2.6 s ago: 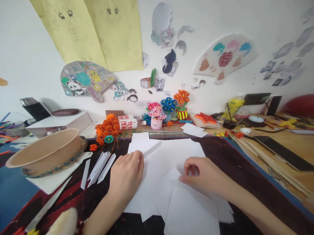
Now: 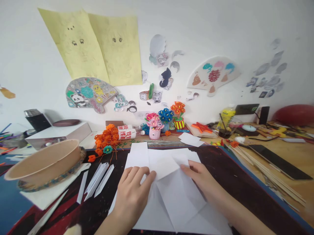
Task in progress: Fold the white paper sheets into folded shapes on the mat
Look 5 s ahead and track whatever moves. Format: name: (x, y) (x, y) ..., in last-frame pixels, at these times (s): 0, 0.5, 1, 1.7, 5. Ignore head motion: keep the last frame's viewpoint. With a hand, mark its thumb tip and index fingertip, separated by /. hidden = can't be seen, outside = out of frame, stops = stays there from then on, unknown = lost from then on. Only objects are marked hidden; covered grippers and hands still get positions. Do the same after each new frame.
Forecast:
small white paper square: (163, 166) (153, 172) (160, 172) (164, 172) (172, 168)
white rectangular paper sheets: (181, 194) (181, 183) (174, 186) (184, 158) (184, 158)
left hand: (145, 175)/(155, 174) (140, 179)/(153, 172) (154, 177)/(153, 169) (150, 168)/(146, 170) unknown
right hand: (180, 164)/(175, 167) (185, 160)/(182, 165) (182, 163)/(184, 177) (176, 172)/(172, 169) (169, 156)/(163, 162)

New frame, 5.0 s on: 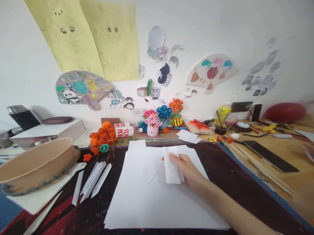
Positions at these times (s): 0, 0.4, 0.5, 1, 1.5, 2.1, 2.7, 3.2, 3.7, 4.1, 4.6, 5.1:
small white paper square: (172, 166) (174, 165) (173, 164) (167, 162) (166, 163) (166, 164) (166, 165) (164, 168) (163, 168) (163, 168) (165, 169) (167, 173)
right hand: (169, 153)/(163, 160) (171, 151)/(170, 164) (172, 151)/(175, 166) (173, 151)/(172, 156) (175, 151)/(175, 159) (175, 152)/(175, 163) (176, 151)/(177, 161) (174, 152)/(176, 164) (173, 153)/(176, 165) (173, 154)/(174, 165) (174, 154)/(177, 166) (175, 154)/(179, 168)

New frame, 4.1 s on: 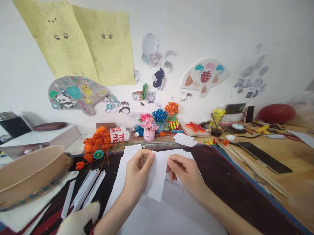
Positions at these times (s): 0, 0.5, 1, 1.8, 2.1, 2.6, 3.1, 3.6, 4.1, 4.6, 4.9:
small white paper square: (157, 176) (160, 177) (161, 181) (165, 174) (166, 170) (169, 162) (172, 159) (167, 166) (164, 168) (161, 180) (163, 185)
left hand: (156, 154)/(155, 157) (156, 155)/(155, 162) (156, 155)/(151, 169) (162, 162)/(153, 177) (162, 162)/(155, 178) (161, 162)/(156, 179) (161, 163)/(155, 177) (161, 162)/(156, 175) (158, 162)/(158, 170) (162, 164)/(161, 174) (163, 166)/(163, 175)
right hand: (167, 160)/(169, 172) (168, 160)/(172, 173) (170, 160)/(173, 174) (173, 155)/(176, 169) (175, 153)/(178, 166) (179, 148)/(182, 162) (182, 146)/(183, 159) (175, 151)/(178, 162) (166, 163)/(170, 172) (167, 162)/(167, 168) (167, 163)/(166, 169)

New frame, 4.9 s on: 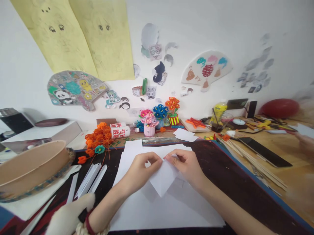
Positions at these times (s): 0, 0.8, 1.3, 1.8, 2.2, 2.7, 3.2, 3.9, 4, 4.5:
small white paper square: (163, 178) (163, 178) (164, 180) (165, 179) (164, 179) (162, 180) (159, 178) (163, 184) stops
left hand: (163, 160)/(163, 168) (163, 174)/(159, 183) (164, 176)/(160, 180) (163, 176)/(157, 179) (161, 175)/(154, 180) (156, 175)/(149, 180) (146, 175)/(139, 181) (154, 176)/(151, 187) stops
right hand: (166, 157)/(166, 163) (169, 174)/(167, 172) (168, 173)/(167, 173) (169, 173)/(166, 173) (169, 173)/(166, 173) (169, 173)/(167, 173) (169, 174)/(166, 174) (160, 177)/(164, 180) stops

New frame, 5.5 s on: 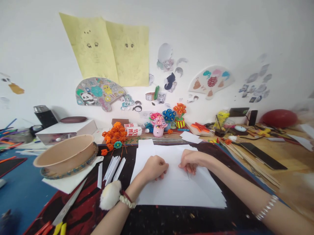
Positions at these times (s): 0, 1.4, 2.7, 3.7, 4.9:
left hand: (166, 167)/(165, 175) (170, 167)/(170, 173) (162, 168)/(159, 171) (164, 168)/(159, 174) (165, 168)/(159, 170)
right hand: (180, 170)/(185, 172) (181, 159)/(188, 166) (182, 167)/(188, 170) (181, 168)/(188, 171) (188, 169)/(195, 173)

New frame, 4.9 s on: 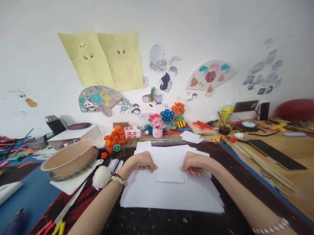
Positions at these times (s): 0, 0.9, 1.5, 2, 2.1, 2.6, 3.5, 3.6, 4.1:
small white paper square: (169, 172) (169, 174) (166, 176) (168, 175) (169, 174) (173, 171) (169, 169) (168, 165) (170, 164)
left hand: (159, 170)/(153, 173) (163, 168)/(157, 173) (160, 171)/(155, 173) (159, 170)/(155, 173) (159, 170)/(154, 174) (170, 183)/(172, 171) (159, 172)/(163, 168) (158, 169)/(161, 167) (161, 158)/(160, 166)
right hand: (184, 171)/(189, 175) (171, 167)/(178, 171) (169, 170)/(176, 173) (177, 169)/(186, 173) (178, 170)/(187, 173) (175, 161)/(181, 168) (175, 156)/(178, 164) (174, 156)/(176, 162) (172, 153)/(172, 158)

